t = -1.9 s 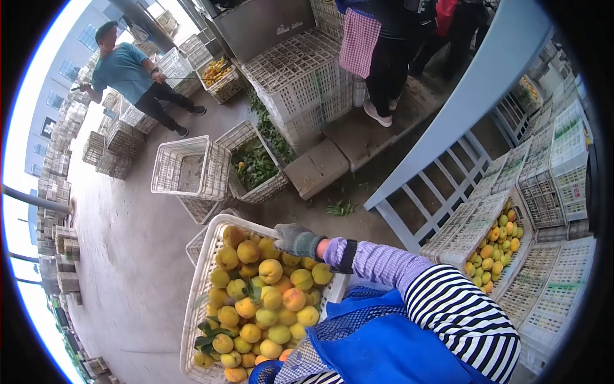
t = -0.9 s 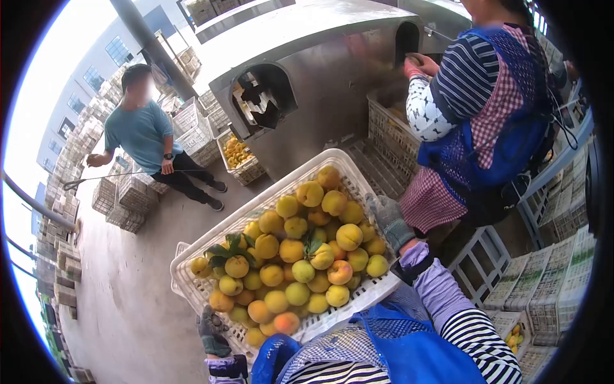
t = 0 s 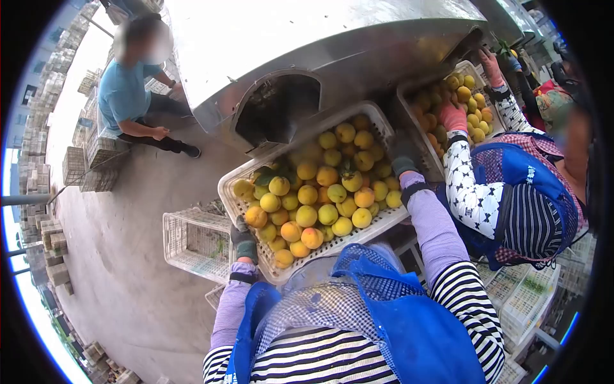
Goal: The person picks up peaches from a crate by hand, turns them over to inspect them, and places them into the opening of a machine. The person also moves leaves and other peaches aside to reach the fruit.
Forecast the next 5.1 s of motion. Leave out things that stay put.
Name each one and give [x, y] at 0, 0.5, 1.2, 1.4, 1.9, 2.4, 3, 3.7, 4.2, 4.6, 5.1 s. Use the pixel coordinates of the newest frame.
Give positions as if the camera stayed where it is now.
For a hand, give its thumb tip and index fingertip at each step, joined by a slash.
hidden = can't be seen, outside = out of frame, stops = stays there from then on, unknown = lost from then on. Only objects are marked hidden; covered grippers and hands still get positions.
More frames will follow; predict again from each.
yellow peach with red blush: hidden hidden [286, 208] [283, 180] hidden hidden hidden hidden hidden hidden hidden
creased yellow peach: hidden hidden hidden hidden hidden hidden [310, 207] [282, 138] hidden hidden hidden
large golden peach: hidden hidden hidden hidden hidden hidden hidden hidden hidden [324, 189] [303, 205]
smooth golden peach: hidden hidden hidden hidden hidden hidden hidden hidden hidden [295, 217] [296, 237]
left hand: [237, 215]/[245, 220] [241, 220]/[231, 219] [277, 212]/[288, 202] [264, 200]/[274, 187] [244, 214]/[250, 206] [266, 225]/[272, 219] [292, 216]/[286, 194] [267, 189]/[269, 177] [320, 207]/[314, 196] [294, 214]/[299, 205] [300, 222]/[301, 200]
right hand: [386, 135]/[394, 134] [351, 158]/[359, 135] [284, 230]/[294, 190] [278, 200]/[291, 163] [294, 128]/[305, 107] [341, 141]/[346, 119] [316, 218]/[312, 179] [276, 148]/[287, 120] [324, 185]/[326, 178] [321, 194]/[324, 180] [303, 227]/[310, 184]

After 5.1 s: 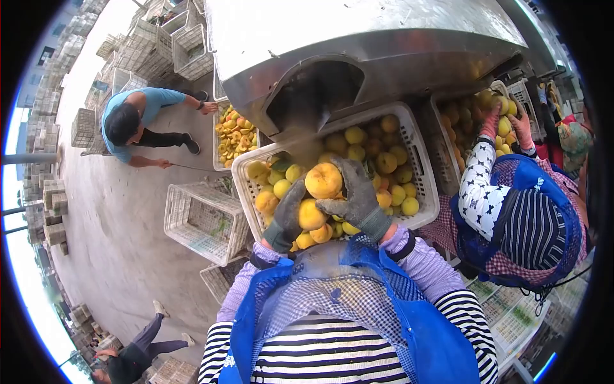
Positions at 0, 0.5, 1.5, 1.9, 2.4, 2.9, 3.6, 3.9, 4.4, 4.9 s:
large golden peach: [323, 180] [308, 94] hidden hidden hidden hidden hidden hidden hidden hidden
smooth golden peach: [311, 214] [301, 191] [303, 98] hidden hidden hidden hidden hidden hidden hidden
yellow peach with stem: hidden hidden hidden hidden [312, 186] [305, 129] hidden hidden hidden hidden
lumpy yellow peach: hidden hidden hidden hidden [301, 219] [288, 194] [285, 198] [279, 209] [284, 191] [300, 172]
sprig of dark green leaves: [282, 163] [282, 163] [282, 163] [282, 163] [282, 163] [282, 163] [280, 169] [336, 136] hidden hidden
left hand: [318, 198]/[322, 175] [289, 170]/[300, 157] [272, 170]/[274, 164] [310, 180]/[307, 163] [303, 198]/[304, 172] [275, 166]/[283, 148] [263, 171]/[283, 156] [272, 192]/[270, 177] [252, 181]/[278, 163] [306, 189]/[284, 158]
right hand: [320, 205]/[333, 159] [297, 108]/[310, 79] [296, 108]/[310, 90] [327, 167]/[323, 151] [320, 208]/[326, 159] [301, 148]/[317, 114] [296, 197]/[288, 162] [287, 165]/[286, 121] [279, 213]/[286, 166] [295, 196]/[309, 150]

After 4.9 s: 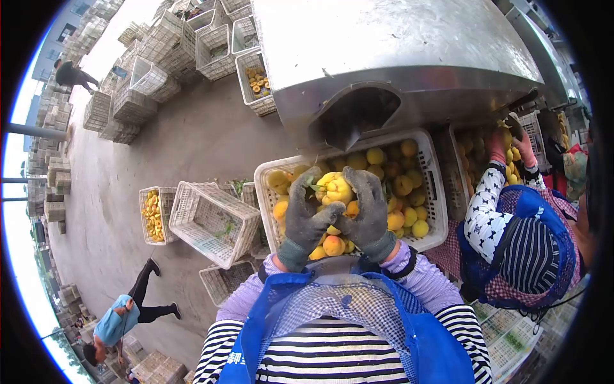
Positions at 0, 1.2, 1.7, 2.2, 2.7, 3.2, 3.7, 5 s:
lumpy yellow peach: [334, 190] [310, 197] [335, 201] [334, 194] [341, 138] hidden hidden hidden
left hand: [339, 207]/[318, 175] [303, 195]/[325, 184] [318, 200]/[337, 189] [315, 187]/[333, 179] [317, 166]/[319, 148] [303, 184]/[309, 172] [340, 237]/[347, 218] [297, 232]/[302, 217]
right hand: [326, 213]/[347, 171] [337, 229]/[351, 178] [333, 223]/[344, 178] [339, 222]/[360, 173] [331, 155]/[358, 126] [329, 121]/[341, 99] [371, 215]/[364, 202] [327, 124]/[347, 100]

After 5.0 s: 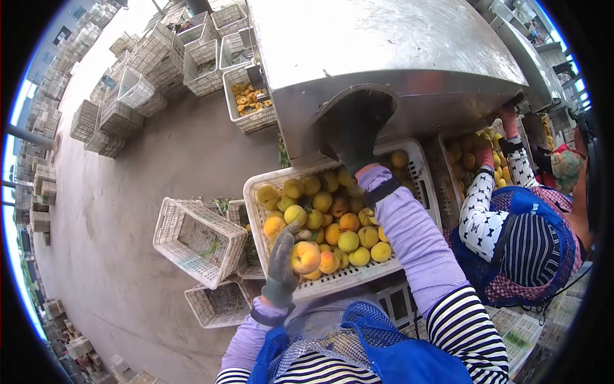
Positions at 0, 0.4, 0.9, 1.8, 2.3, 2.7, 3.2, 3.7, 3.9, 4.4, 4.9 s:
orange peach with red patches: [305, 257] [327, 235] [325, 124] hidden hidden hidden hidden hidden hidden hidden hidden
yellow peach with leafy stem: hidden [371, 217] [371, 217] [374, 229] [372, 178] [342, 136] hidden hidden hidden hidden hidden
sprig of light green leaves: hidden hidden hidden [355, 213] [334, 182] hidden hidden hidden hidden hidden hidden
round orange peach: hidden hidden hidden [345, 258] [348, 231] [329, 228] [327, 198] [336, 137] [331, 113] hidden hidden
orange-pink peach: hidden hidden hidden hidden hidden [351, 221] [351, 221] [351, 221] [351, 221] [386, 231] [360, 209]
left hand: [292, 242]/[297, 226] [312, 228]/[322, 210] [293, 227]/[302, 216] [345, 239]/[349, 230] [339, 206]/[337, 185] [319, 209]/[324, 193] [307, 194]/[324, 185] [290, 210]/[301, 198] [297, 215]/[303, 203] [356, 247]/[356, 231] [348, 221]/[341, 198]
right hand: [322, 130]/[342, 105] [320, 255]/[331, 208] [320, 132]/[335, 107] [375, 244]/[368, 207] [353, 201]/[378, 156] [334, 148]/[348, 124] [331, 211]/[347, 160] [328, 149]/[347, 125] [330, 127]/[349, 107] [382, 241]/[385, 217] [356, 228]/[373, 192]

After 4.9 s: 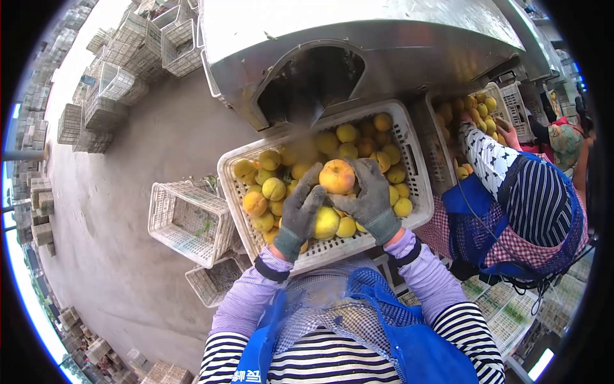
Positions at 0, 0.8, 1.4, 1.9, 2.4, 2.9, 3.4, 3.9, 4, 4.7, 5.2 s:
yellow-green peach: [324, 223] [306, 174] [334, 184] [308, 96] hidden hidden hidden hidden hidden hidden hidden
creased golden peach: hidden hidden hidden [353, 205] [353, 205] [353, 205] [353, 205] [341, 201] [334, 200] [303, 108] hidden
round orange peach: hidden hidden hidden hidden hidden [321, 221] [327, 233] [326, 237] [322, 233] [300, 207] [288, 194]
left hand: [320, 191]/[314, 167] [287, 165]/[300, 150] [312, 172]/[314, 160] [286, 177]/[296, 170] [336, 199]/[337, 185] [324, 218]/[325, 206] [335, 217]/[328, 197] [330, 219]/[325, 195] [324, 214]/[322, 193] [281, 187]/[288, 171] [282, 192]/[289, 178]
right hand: [331, 199]/[347, 158] [300, 198]/[315, 152] [325, 208]/[336, 153] [300, 107]/[315, 85] [351, 180]/[342, 173] [346, 188]/[340, 183] [349, 187]/[338, 179] [341, 217]/[335, 186] [335, 224]/[340, 182] [298, 115]/[315, 91] [292, 214]/[289, 161]

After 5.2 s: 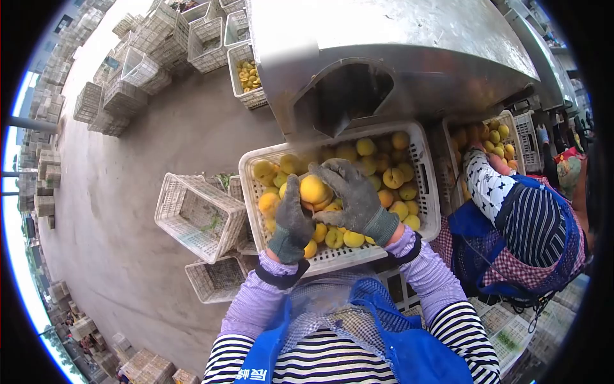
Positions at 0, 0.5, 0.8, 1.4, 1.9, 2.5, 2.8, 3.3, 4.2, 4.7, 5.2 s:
round orange peach: [315, 189] [338, 134] hidden hidden hidden hidden hidden hidden hidden hidden hidden
pale yellow peach with stem: [377, 231] [377, 231] [377, 231] [377, 228] [362, 212] [334, 114] [331, 104] hidden hidden hidden hidden
smooth yellow-green peach: [354, 239] [354, 239] [354, 239] [359, 234] [342, 233] [322, 186] [317, 190] [322, 165] [332, 81] hidden hidden
small greenish-yellow peach: [334, 238] [334, 238] [334, 238] [334, 238] [334, 238] [334, 238] [334, 238] [334, 238] [334, 238] [339, 230] [348, 218]
left hand: [309, 187]/[315, 175] [289, 163]/[319, 166] [290, 179]/[312, 180] [364, 240]/[357, 220] [354, 230]/[359, 207] [335, 183]/[329, 152] [331, 190]/[322, 159] [308, 160]/[326, 151] [309, 167]/[310, 156] [351, 234]/[349, 225] [360, 219]/[359, 198]
right hand: [317, 208]/[320, 157] [327, 151]/[346, 121] [322, 87]/[336, 71] [374, 236]/[381, 219] [376, 222]/[369, 195] [329, 125]/[349, 101] [326, 114]/[342, 90] [315, 191]/[340, 140] [330, 91]/[345, 69] [363, 226]/[363, 204] [363, 228]/[376, 185]

